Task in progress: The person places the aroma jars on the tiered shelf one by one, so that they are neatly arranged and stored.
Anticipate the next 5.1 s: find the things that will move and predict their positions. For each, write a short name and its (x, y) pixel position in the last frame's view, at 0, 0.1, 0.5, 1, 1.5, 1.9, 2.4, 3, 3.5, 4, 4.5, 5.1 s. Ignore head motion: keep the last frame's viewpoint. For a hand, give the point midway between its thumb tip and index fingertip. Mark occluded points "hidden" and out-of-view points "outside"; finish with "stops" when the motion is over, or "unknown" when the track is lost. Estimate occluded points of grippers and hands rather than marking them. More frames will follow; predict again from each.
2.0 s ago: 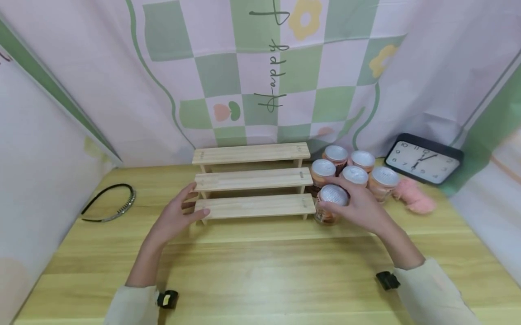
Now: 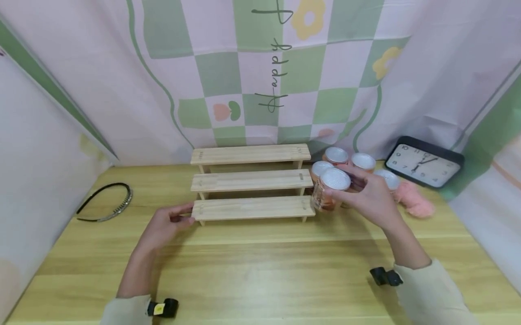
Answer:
orange aroma jar with white lid: (331, 189) (329, 187) (320, 184) (310, 180) (294, 174) (283, 170) (265, 160) (239, 153) (225, 147) (218, 145) (214, 142) (212, 140)
right hand: (341, 179) (340, 176) (332, 173) (322, 168) (307, 160) (294, 155) (273, 146) (247, 140) (231, 133) (223, 131) (220, 131) (216, 129)

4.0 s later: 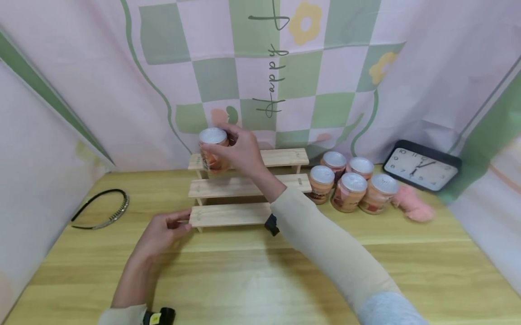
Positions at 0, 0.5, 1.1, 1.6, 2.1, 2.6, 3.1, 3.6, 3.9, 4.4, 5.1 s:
right hand: (220, 135) (217, 136) (214, 133) (212, 133) (228, 136) (245, 137) (267, 142) (291, 146) (310, 148) (336, 152) (366, 159)

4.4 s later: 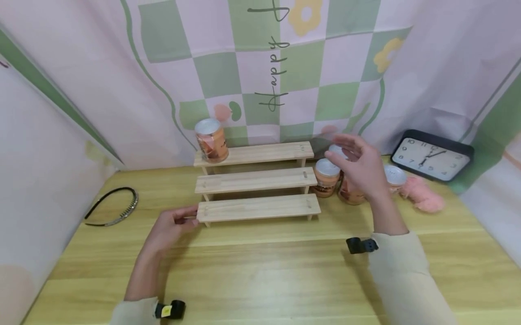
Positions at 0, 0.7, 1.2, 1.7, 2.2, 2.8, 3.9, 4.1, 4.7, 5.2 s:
orange aroma jar with white lid: (395, 180) (395, 180) (395, 180) (387, 185) (386, 185) (393, 178) (374, 153) (361, 151) (335, 141) (313, 137)
right hand: (341, 145) (372, 151) (390, 157) (397, 163) (395, 171) (407, 164) (387, 138) (374, 137) (346, 125) (322, 121)

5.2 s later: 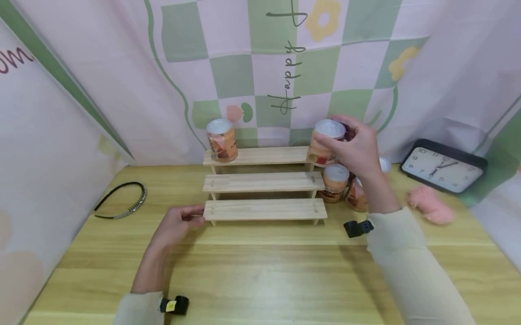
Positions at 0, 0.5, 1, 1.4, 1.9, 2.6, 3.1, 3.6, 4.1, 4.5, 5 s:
orange aroma jar with white lid: (326, 143) (310, 140) (300, 138) (295, 137) stops
orange aroma jar with white lid: (358, 194) (358, 194) (358, 194) (358, 194) (358, 194) (358, 194) (358, 194) (358, 194) (358, 194) (358, 194) (369, 199)
right hand: (334, 126) (316, 123) (305, 122) (301, 121) (301, 120) (321, 127) (345, 136) (360, 153) (371, 163) (378, 170) (374, 179)

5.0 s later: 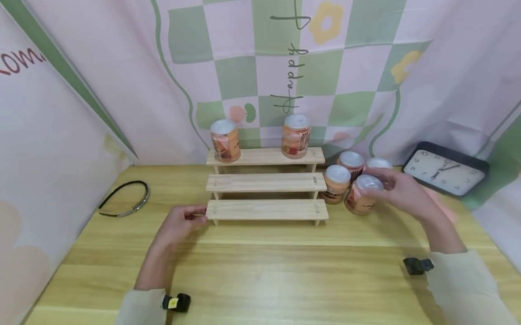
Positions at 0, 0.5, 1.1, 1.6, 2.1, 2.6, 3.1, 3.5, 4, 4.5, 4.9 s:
orange aroma jar with white lid: (364, 194) (363, 194) (363, 192) (362, 186) (349, 181) (331, 178) (311, 177) (295, 177) (280, 175) (261, 172) (250, 171)
right hand: (375, 180) (372, 181) (372, 178) (371, 171) (358, 166) (339, 164) (321, 164) (304, 165) (287, 162) (266, 159) (256, 158)

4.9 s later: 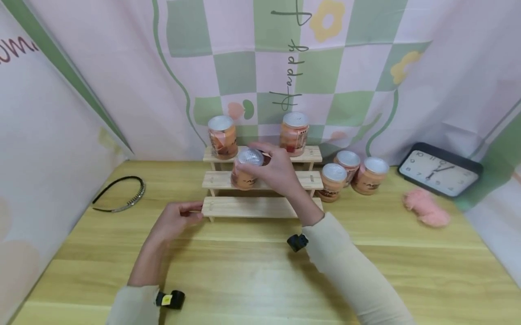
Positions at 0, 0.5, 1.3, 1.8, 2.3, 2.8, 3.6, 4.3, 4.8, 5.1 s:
orange aroma jar with white lid: (247, 169) (237, 167) (227, 168) (224, 168) stops
right hand: (253, 155) (242, 155) (229, 156) (227, 156) (225, 155) (226, 156) (254, 151) (288, 153) (306, 153) (319, 155)

